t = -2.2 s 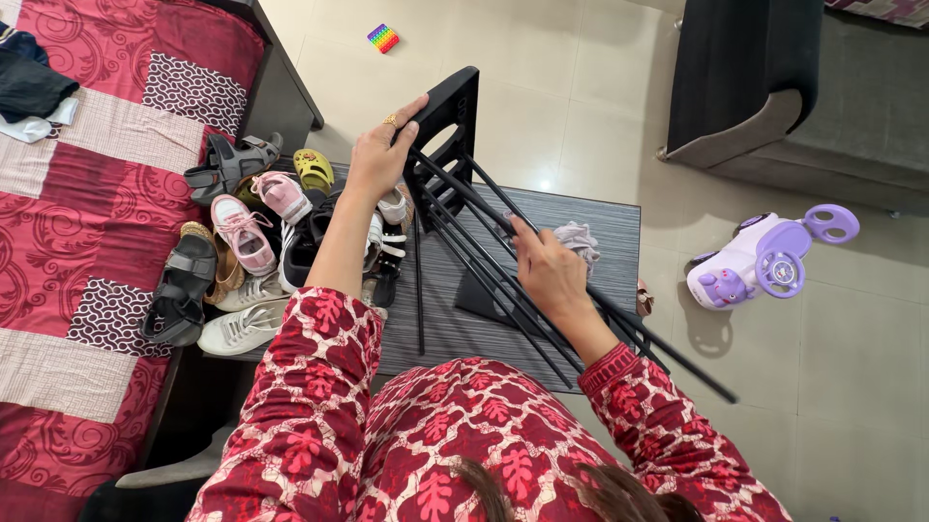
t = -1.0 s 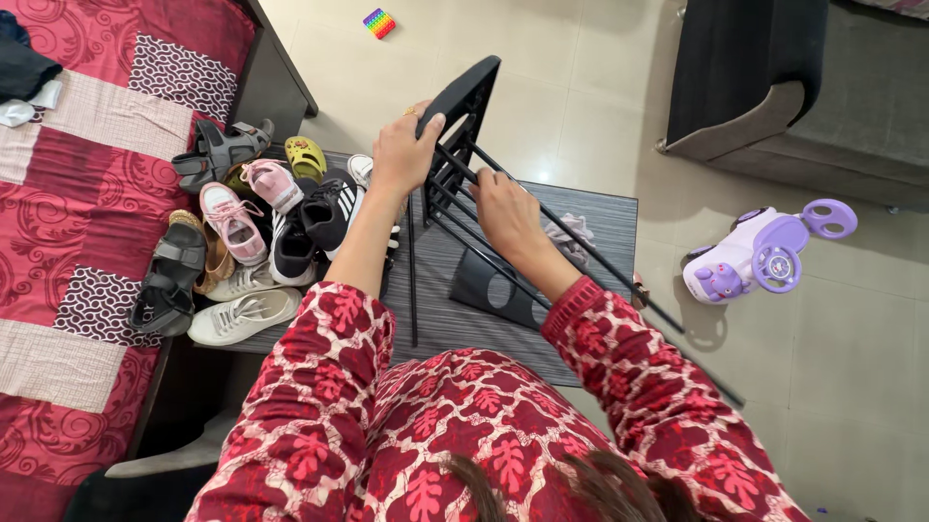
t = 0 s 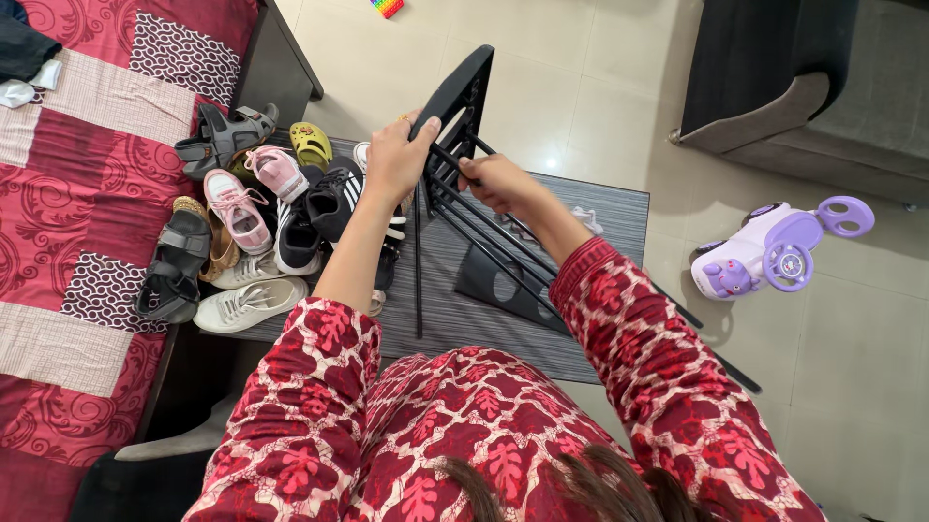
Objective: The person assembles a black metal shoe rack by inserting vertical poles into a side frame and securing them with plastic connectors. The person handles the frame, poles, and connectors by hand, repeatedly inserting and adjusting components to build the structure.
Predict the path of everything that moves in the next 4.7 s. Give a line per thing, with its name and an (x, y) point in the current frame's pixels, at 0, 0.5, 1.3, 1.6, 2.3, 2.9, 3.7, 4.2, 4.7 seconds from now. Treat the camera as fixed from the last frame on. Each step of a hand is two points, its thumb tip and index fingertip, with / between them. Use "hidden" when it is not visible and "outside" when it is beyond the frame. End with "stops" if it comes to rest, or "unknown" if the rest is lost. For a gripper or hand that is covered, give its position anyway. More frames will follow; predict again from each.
black plastic rack side panel with poles: (454, 128) (455, 121) (457, 119) (457, 119) (468, 117) (472, 118) (470, 124) (467, 127) (472, 117)
black metal pole: (595, 268) (606, 240) (603, 251) (598, 247) (635, 229) (624, 247) (623, 242) (626, 248) (617, 253)
left hand: (433, 120)/(426, 111) (438, 101)/(424, 95) (435, 121)/(427, 111) (443, 119)/(431, 106) (457, 112)/(446, 104) (456, 114)/(438, 106) (481, 94)/(463, 81) (474, 95)/(457, 82) (465, 100)/(451, 79)
right hand: (460, 159)/(465, 189) (459, 157)/(472, 153) (455, 148)/(466, 182) (458, 151)/(468, 181) (472, 157)/(481, 148) (473, 165)/(484, 158) (467, 176)/(489, 177) (464, 177)/(480, 179) (457, 168)/(471, 183)

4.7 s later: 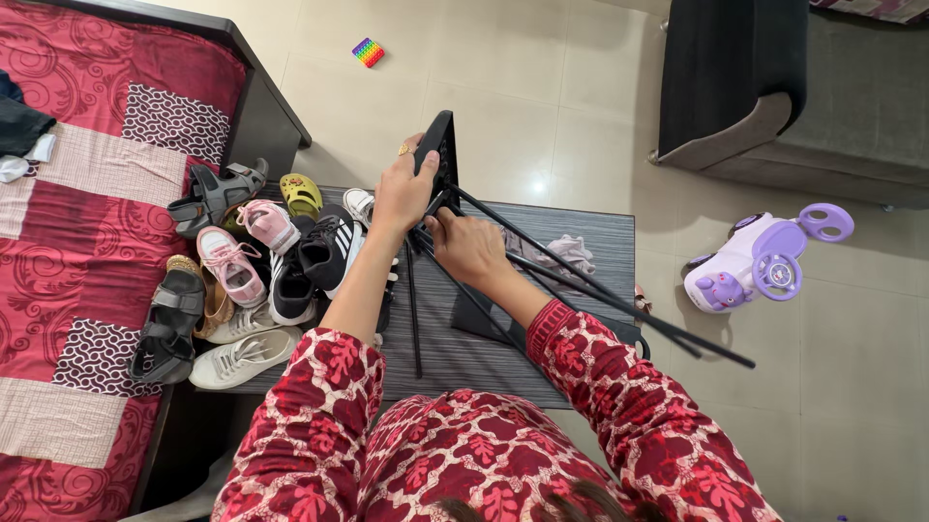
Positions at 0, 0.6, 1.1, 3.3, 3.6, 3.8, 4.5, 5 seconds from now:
black plastic rack side panel with poles: (440, 171) (439, 152) (432, 178) hidden (405, 152) (408, 141) (425, 180) (424, 185)
black metal pole: (592, 290) (600, 246) (615, 193) hidden (531, 120) (584, 121) (556, 298) (550, 299)
black metal pole: (414, 304) (414, 304) (414, 304) (419, 239) (438, 283) (442, 304) (507, 222) (615, 301)
left hand: (431, 157)/(418, 138) (444, 143)/(424, 128) (443, 145)/(414, 127) unknown
right hand: (429, 220)/(445, 232) (442, 200)/(460, 218) (451, 209)/(474, 204) (432, 298)/(440, 296) (450, 313)/(459, 317) (471, 338)/(482, 345) (519, 286)/(527, 263) (559, 260)/(563, 244)

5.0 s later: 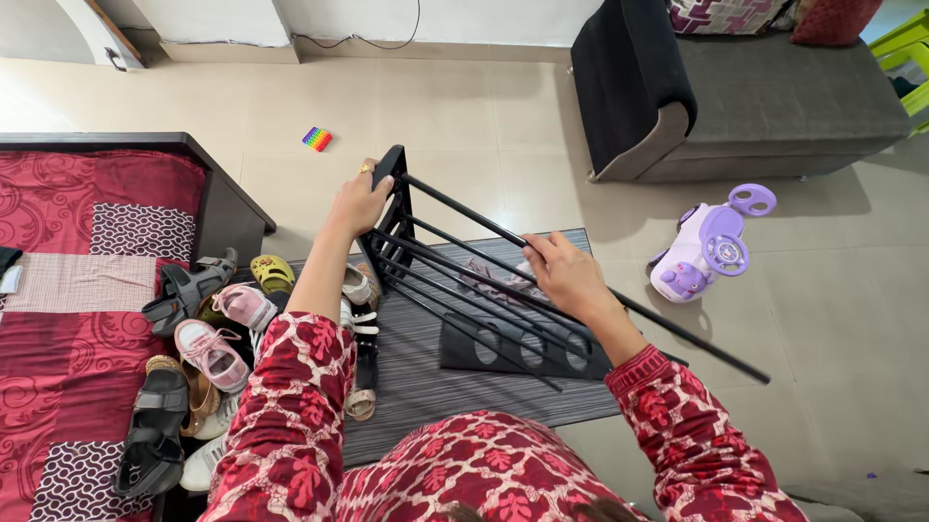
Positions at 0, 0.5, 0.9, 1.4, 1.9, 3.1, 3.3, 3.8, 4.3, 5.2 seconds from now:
black metal pole: (530, 297) (534, 302) (513, 302) (502, 299) (479, 310) (469, 308) (460, 307) (458, 298) (468, 302) (483, 319)
black metal pole: (581, 276) (565, 260) (569, 254) (566, 254) (561, 267) (552, 273) (549, 266) (537, 261) (532, 256) (548, 279)
left hand: (389, 179)/(378, 167) (385, 178)/(376, 171) (383, 183)/(374, 176) (390, 197)/(373, 175) (369, 203)/(357, 182) (374, 216)/(368, 190) (368, 218)/(359, 196) (364, 213)/(357, 192) (367, 203)/(361, 190) (381, 211)/(376, 191)
right hand: (525, 255)/(525, 241) (512, 239)/(511, 228) (509, 237)/(512, 226) (503, 234)/(511, 236) (451, 227)/(460, 219) (418, 217)/(428, 214) (410, 215)/(416, 211) (404, 210)/(414, 215) (406, 199)/(413, 221) (408, 196)/(416, 220)

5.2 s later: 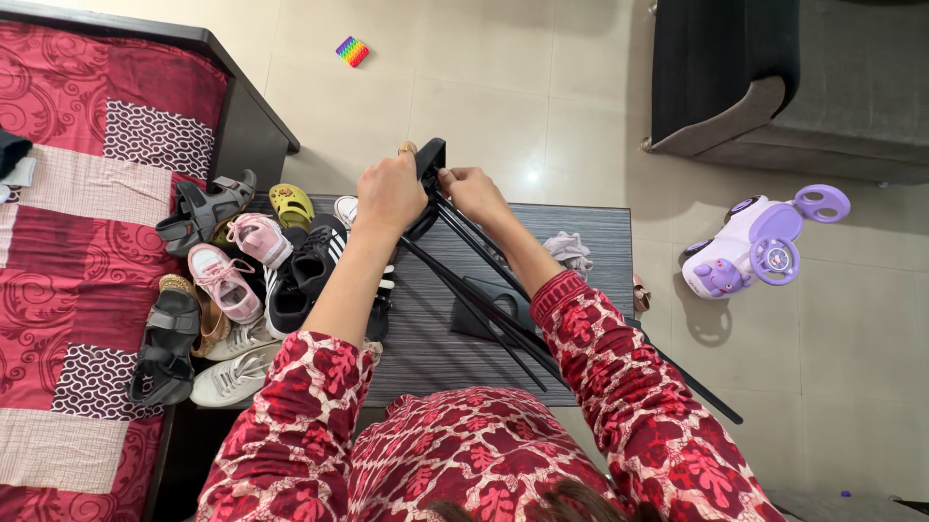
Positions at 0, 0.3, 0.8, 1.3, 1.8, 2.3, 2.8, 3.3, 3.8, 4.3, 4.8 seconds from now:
black plastic rack side panel with poles: (427, 186) (439, 178) (437, 234) (433, 269) (432, 161) (449, 135) (469, 146) (457, 143) (429, 155) (414, 162) (389, 155)
black metal pole: (501, 316) (511, 320) (521, 319) (616, 302) (641, 271) outside (681, 54) (666, 102) (619, 150) (581, 206) (560, 220)
black metal pole: (584, 297) (588, 296) (633, 302) (657, 237) (582, 176) outside (668, 50) (602, 62) (599, 107) (573, 152) (553, 160)
left hand: (409, 179)/(407, 155) (444, 187)/(421, 171) (407, 180)/(414, 217) (463, 185)/(432, 199) (470, 166)/(439, 140) (484, 218)/(467, 199) (478, 253)/(467, 240) (460, 230)/(440, 219) (447, 212)/(420, 214) (457, 206)/(409, 151) (461, 213)/(440, 200)
right hand: (441, 167)/(446, 194) (456, 182)/(457, 205) (476, 217)/(464, 210) (481, 288)/(462, 276) (505, 318)/(496, 297) (609, 164)/(594, 169) (671, 129)/(754, 117) (630, 110)/(624, 104) (559, 157)/(555, 153) (515, 213)/(508, 204) (543, 238)/(541, 219)

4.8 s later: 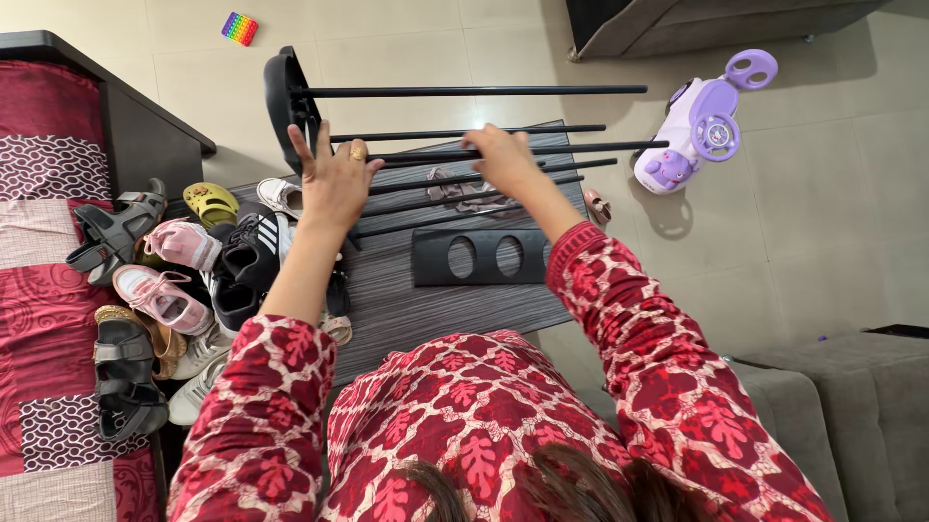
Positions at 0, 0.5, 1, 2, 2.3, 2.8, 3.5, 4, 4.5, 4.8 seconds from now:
black plastic rack side panel with poles: (298, 123) (306, 131) (322, 141) (289, 118) stops
black metal pole: (501, 152) (515, 156) (530, 128) (531, 22) stops
black metal pole: (476, 90) (474, 97) (465, 103) (438, 100) stops
black plastic side panel with oval holes: (501, 257) (501, 257) (501, 257) (511, 223) (508, 230) (525, 230) (640, 200) (686, 156) (703, 100) (668, 105)
left hand: (380, 163)/(356, 154) (393, 171)/(371, 152) (433, 158)/(437, 143) (525, 229)/(531, 218) (519, 241)/(518, 237) (531, 240)/(524, 234) (610, 227)/(609, 178) (636, 201)/(657, 173) (647, 158)/(676, 126) (619, 138)/(635, 104)
right hand: (474, 169)/(466, 149) (514, 169)/(523, 158) (544, 138)/(560, 125) (568, 247)/(579, 255) (552, 245)/(555, 267) (568, 251)/(584, 265) (641, 224)/(661, 208) (740, 173)/(705, 164) (774, 100)/(734, 90) (730, 83)/(688, 80)

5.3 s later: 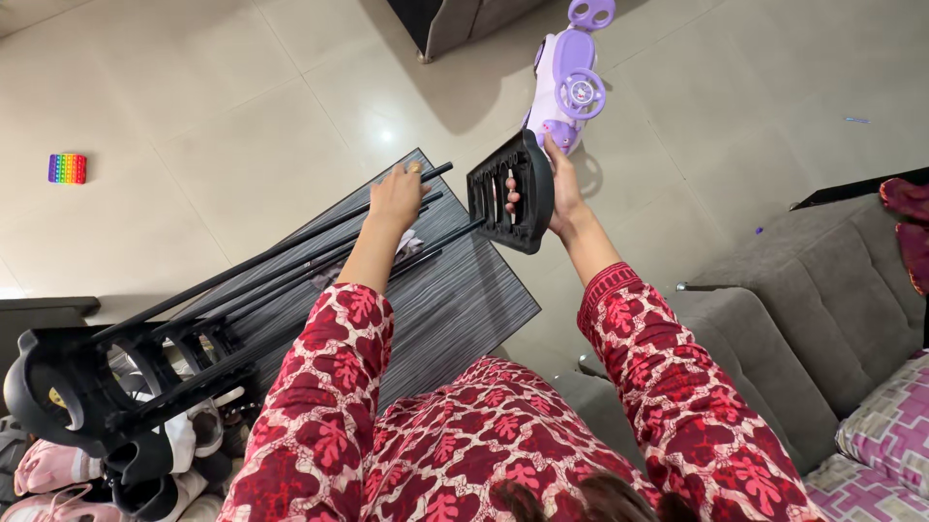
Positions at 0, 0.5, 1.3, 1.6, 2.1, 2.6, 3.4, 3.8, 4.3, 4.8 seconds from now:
black metal pole: (305, 316) (305, 316) (305, 316) (305, 316) (283, 325) (295, 324) (305, 320) stops
black plastic side panel with oval holes: (514, 191) (484, 184) (486, 188) (480, 182) (478, 172) (480, 172) (471, 171) (473, 169) (472, 175) (473, 183)
left hand: (429, 186)/(414, 168) (450, 171)/(435, 164) (450, 171)/(439, 166) (447, 167)/(435, 166) (465, 207)/(448, 198) (472, 216)/(454, 224) (472, 224)/(448, 232) (475, 220)/(457, 228) (476, 222)/(457, 228) (441, 174)/(426, 164)
right hand: (549, 133)/(512, 162) (488, 132)/(476, 162) (493, 141)/(474, 169) (487, 149)/(473, 165) (481, 135)/(463, 161) (480, 128)/(462, 155) (471, 141)/(457, 161) (473, 141)/(460, 153) (479, 134)/(460, 149) (458, 155)/(461, 145)

